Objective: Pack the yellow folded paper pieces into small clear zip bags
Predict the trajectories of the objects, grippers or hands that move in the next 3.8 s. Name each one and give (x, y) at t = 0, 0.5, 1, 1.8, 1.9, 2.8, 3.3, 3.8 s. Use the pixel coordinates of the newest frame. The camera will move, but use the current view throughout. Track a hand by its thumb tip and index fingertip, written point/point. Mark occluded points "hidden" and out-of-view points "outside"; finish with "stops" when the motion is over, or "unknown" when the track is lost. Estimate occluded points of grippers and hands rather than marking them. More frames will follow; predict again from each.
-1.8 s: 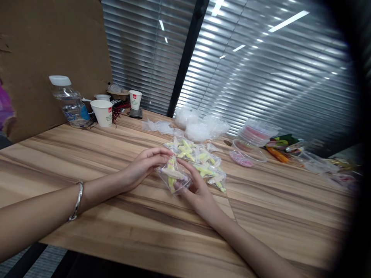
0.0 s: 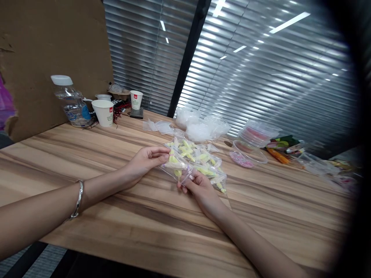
small clear zip bag: (178, 170) (178, 177) stops
yellow and cream folded paper cross: (176, 165) (176, 170) (175, 174) stops
left hand: (171, 158)/(172, 152) (173, 161)/(174, 157) (174, 164)/(174, 160) stops
right hand: (181, 176)/(179, 179) (177, 187)/(174, 180) (175, 190)/(173, 185) (179, 188)/(175, 185) (179, 187)/(174, 185) (177, 186)/(174, 185) (178, 186)/(173, 183) (177, 186)/(174, 182)

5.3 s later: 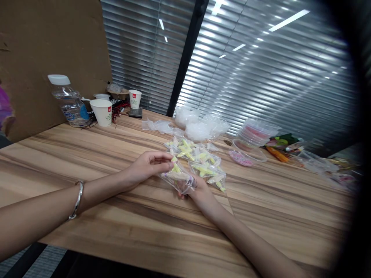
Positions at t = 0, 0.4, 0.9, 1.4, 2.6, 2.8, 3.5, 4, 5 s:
right hand: (176, 181)/(180, 188) (176, 185)/(180, 188) (175, 185)/(178, 187) (173, 186)/(171, 185) (174, 185)/(171, 181) (174, 186)/(171, 183) (174, 184)/(175, 187) (177, 184)/(177, 187) (178, 184)/(174, 181)

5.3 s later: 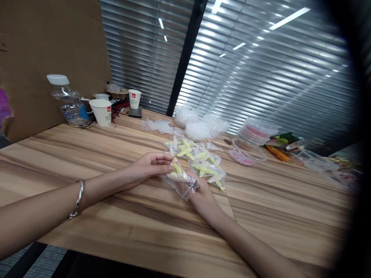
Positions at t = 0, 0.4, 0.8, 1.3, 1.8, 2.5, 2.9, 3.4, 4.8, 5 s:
small clear zip bag: (182, 184) (180, 184) (178, 187) (181, 185) (181, 188) (179, 188) (177, 191) (177, 196) (183, 195) (182, 195)
yellow and cream folded paper cross: (178, 173) (177, 174) (176, 179) (179, 175) (179, 179) (177, 178) (172, 181) (173, 185) (179, 183) (178, 183)
left hand: (174, 168)/(176, 162) (174, 171)/(177, 170) (175, 174)/(169, 172) (178, 169)/(187, 172) (181, 173)/(190, 174) (179, 177)/(190, 169) (178, 170)/(192, 176) (180, 179)/(195, 180) (175, 176)/(187, 177) (174, 178)/(183, 180)
right hand: (177, 183)/(173, 179) (176, 184)/(171, 179) (174, 189)/(172, 191) (177, 184)/(170, 176) (174, 186)/(170, 184) (173, 186)/(167, 181) (170, 189)/(162, 181) (170, 193)/(161, 191) (178, 189)/(171, 184) (177, 191)/(173, 194)

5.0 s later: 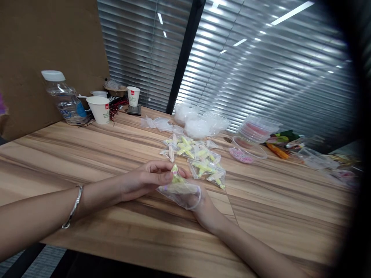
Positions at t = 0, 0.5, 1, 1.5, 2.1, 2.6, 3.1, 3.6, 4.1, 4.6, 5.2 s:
small clear zip bag: (181, 194) (180, 194) (179, 192) (180, 190) (181, 189) (184, 192) (184, 194) (180, 186) (185, 180) (180, 171) (178, 176)
yellow and cream folded paper cross: (177, 181) (177, 183) (175, 179) (177, 178) (178, 178) (180, 181) (180, 181) (179, 176) (182, 173) (178, 165) (179, 176)
left hand: (173, 177)/(182, 179) (172, 180)/(179, 179) (172, 179)/(175, 178) (174, 175)/(183, 173) (178, 169)/(188, 172) (179, 173)/(187, 173) (179, 176)/(191, 174) (175, 165)/(188, 165) (178, 176)/(185, 163) (174, 165)/(174, 164) (176, 170)/(176, 161)
right hand: (176, 190)/(172, 192) (175, 192)/(171, 192) (176, 188)/(170, 189) (177, 186)/(173, 188) (178, 188)/(173, 190) (179, 186)/(174, 191) (180, 189)/(173, 191) (180, 185)/(171, 172) (180, 179)/(172, 168) unknown

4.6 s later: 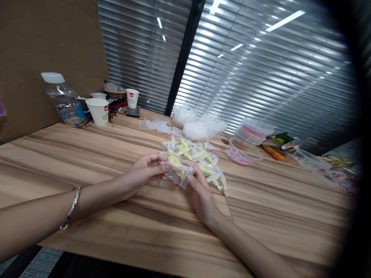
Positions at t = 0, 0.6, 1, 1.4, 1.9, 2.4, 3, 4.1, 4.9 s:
small clear zip bag: (178, 172) (176, 177) (176, 176) (172, 188) (174, 203) (173, 194) (173, 194) (176, 195) (170, 197)
yellow and cream folded paper cross: (176, 166) (177, 177) (175, 175) (172, 187) (172, 204) (171, 198) (171, 197) (174, 198) (168, 200)
left hand: (172, 166)/(172, 165) (174, 171)/(174, 162) (174, 176)/(168, 168) (175, 194)/(181, 172) (171, 186)/(165, 186) (173, 185)/(168, 176) (175, 183)/(167, 181) (174, 179)/(162, 192) (170, 181)/(156, 188)

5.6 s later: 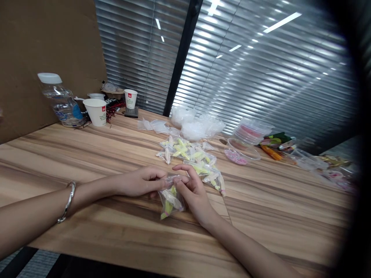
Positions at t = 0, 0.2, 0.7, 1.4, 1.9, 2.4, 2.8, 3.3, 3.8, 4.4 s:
small clear zip bag: (172, 197) (173, 194) (172, 188) (174, 168) (172, 168) (168, 156) (174, 164) (175, 165) (179, 168) (177, 169)
yellow and cream folded paper cross: (170, 201) (171, 198) (171, 190) (174, 169) (172, 169) (169, 156) (174, 165) (174, 166) (179, 168) (177, 169)
clear zip bag filled with folded paper: (213, 179) (213, 179) (213, 179) (213, 179) (213, 179) (213, 179) (213, 179) (216, 185) (216, 187) (210, 186)
left hand: (172, 183)/(162, 194) (172, 181)/(161, 192) (170, 170)/(163, 180) (167, 163)/(167, 166) (165, 163)/(163, 167) (161, 156)/(161, 157) (167, 164)/(168, 148) (166, 165)/(169, 151) (169, 171)/(174, 159) (169, 168)/(173, 159)
right hand: (175, 179)/(175, 170) (175, 179)/(175, 170) (180, 174)/(177, 167) (182, 169)/(185, 164) (179, 171)/(181, 165) (220, 154)/(217, 149) (220, 168)/(218, 169) (219, 176)/(213, 171) (217, 175)/(213, 173) (211, 165)/(207, 160)

